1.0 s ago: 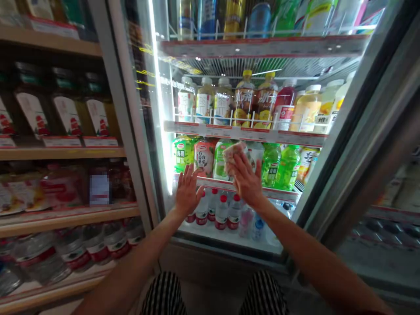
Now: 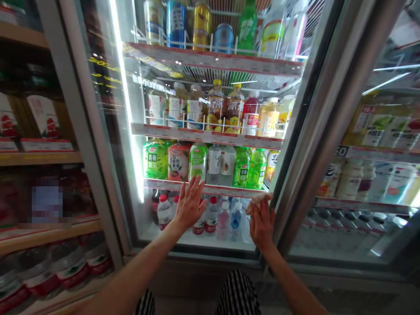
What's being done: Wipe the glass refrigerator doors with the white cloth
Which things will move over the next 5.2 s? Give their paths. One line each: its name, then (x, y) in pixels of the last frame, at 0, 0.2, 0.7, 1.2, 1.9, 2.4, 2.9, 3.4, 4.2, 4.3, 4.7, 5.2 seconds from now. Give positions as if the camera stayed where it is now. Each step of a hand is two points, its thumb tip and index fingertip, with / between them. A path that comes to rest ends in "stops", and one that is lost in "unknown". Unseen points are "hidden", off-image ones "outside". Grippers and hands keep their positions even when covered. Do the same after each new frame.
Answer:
white cloth: (258, 204) (274, 179) (220, 179) (191, 188) (160, 183) (125, 161) (115, 160) (124, 147) (165, 157) (115, 147) (124, 144) (122, 141)
left hand: (204, 198)/(205, 181) (203, 201)/(203, 183) (190, 203)/(190, 186) (177, 202)/(174, 185) (151, 200)/(143, 183) (126, 199)/(112, 183) (121, 188)/(112, 171) (145, 159)/(131, 145) (166, 170)/(162, 155) (146, 164)/(131, 149) (148, 164)/(137, 148) (141, 158)/(127, 143)
right hand: (255, 210)/(256, 198) (262, 199)/(268, 186) (223, 199)/(216, 187) (203, 199)/(190, 192) (170, 196)/(155, 190) (138, 184)/(125, 176) (127, 175)/(112, 166) (226, 158)/(225, 142) (228, 163)/(225, 150) stops

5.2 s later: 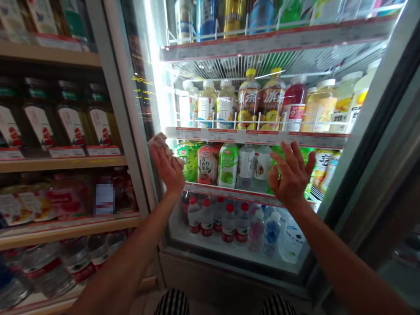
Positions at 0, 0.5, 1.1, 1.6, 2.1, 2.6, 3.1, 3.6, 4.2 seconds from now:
white cloth: (159, 144) (207, 155) (204, 153) (170, 137) (189, 138) (225, 155) (241, 170) (204, 155) (205, 159)
left hand: (176, 162)/(164, 147) (205, 168)/(204, 152) (204, 165)/(203, 149) (188, 156)/(177, 140) (198, 158)/(190, 141) (219, 170)/(221, 154) (228, 183)/(237, 170) (206, 169)/(203, 153) (210, 173)/(205, 157)

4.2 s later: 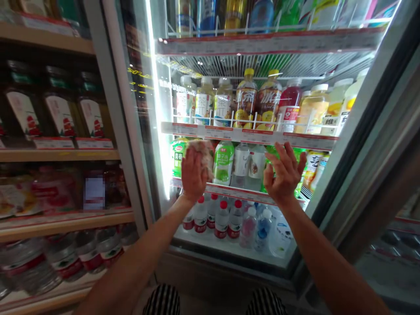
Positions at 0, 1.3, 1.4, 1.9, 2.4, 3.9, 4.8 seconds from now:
white cloth: (200, 155) (200, 160) (220, 169) (220, 160) (229, 153) (316, 165) (278, 137)
left hand: (204, 170)/(200, 153) (203, 175)/(197, 159) (213, 182)/(217, 169) (215, 176)/(219, 162) (232, 183)/(223, 160) unknown
right hand: (270, 166)/(264, 155) (270, 166)/(264, 156) (270, 166)/(264, 156) (270, 166)/(264, 156) (236, 180)/(227, 164) (290, 182)/(306, 166) (272, 158)/(275, 136)

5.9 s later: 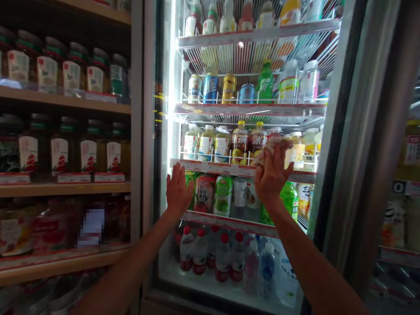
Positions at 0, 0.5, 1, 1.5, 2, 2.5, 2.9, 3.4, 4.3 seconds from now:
white cloth: (273, 148) (220, 156) (177, 159) (167, 163) (180, 170) (168, 168) (179, 161) (189, 140) (245, 150)
left hand: (191, 181)/(184, 167) (185, 180)/(178, 165) (166, 183)/(161, 169) (151, 189)/(144, 174) (184, 177)/(176, 163) (180, 178)/(171, 166) (189, 174)/(182, 160) (197, 155)/(193, 139) (235, 164)/(244, 151)
right hand: (255, 169)/(260, 152) (220, 174)/(215, 158) (184, 170)/(173, 160) (173, 181)/(162, 174) (208, 188)/(201, 176) (236, 184)/(231, 172) (238, 185)/(232, 173) (255, 175)/(254, 161) (258, 177)/(259, 161)

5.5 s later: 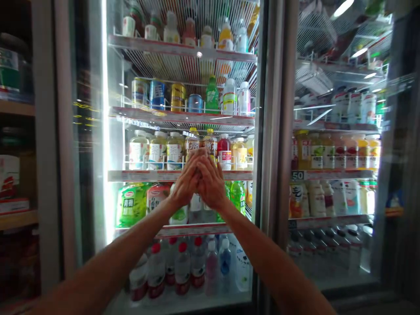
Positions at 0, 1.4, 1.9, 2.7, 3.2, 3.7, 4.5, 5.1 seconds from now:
white cloth: (199, 158) hidden (240, 214) (245, 192) (236, 202) (239, 219) (216, 202) (196, 225)
left hand: (194, 173)/(197, 155) (386, 240)/(389, 164) (360, 287)/(332, 211) (190, 242)/(193, 224) (190, 248)/(194, 228) (181, 256)/(185, 234) (168, 255)/(168, 233) (159, 250)/(158, 228)

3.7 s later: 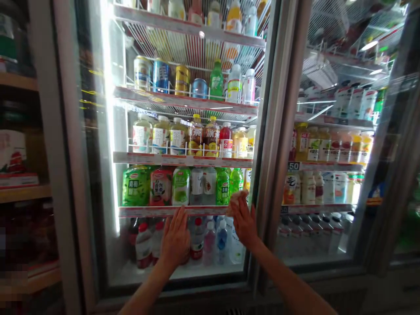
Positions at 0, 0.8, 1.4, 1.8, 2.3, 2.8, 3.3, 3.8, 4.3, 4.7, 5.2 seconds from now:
white cloth: (237, 201) (217, 185) (198, 205) (172, 207) (153, 181) (99, 202) (120, 195) (191, 160) (229, 186) (248, 194) (220, 163)
left hand: (185, 229)/(188, 212) (173, 229)/(173, 210) (164, 224)/(163, 205) (145, 230)/(143, 211) (122, 231)/(118, 213) (95, 231)/(89, 211) (101, 220)/(92, 201) (155, 197)/(150, 179) (171, 195)/(169, 178) (177, 199)/(176, 181) (172, 200)/(172, 183)
right hand: (237, 215)/(233, 202) (217, 205)/(212, 194) (206, 214)/(195, 206) (184, 216)/(171, 208) (158, 210)/(147, 200) (113, 212)/(98, 205) (132, 210)/(117, 204) (189, 187)/(183, 174) (229, 192)/(226, 179) (244, 198)/(247, 184) (213, 184)/(210, 170)

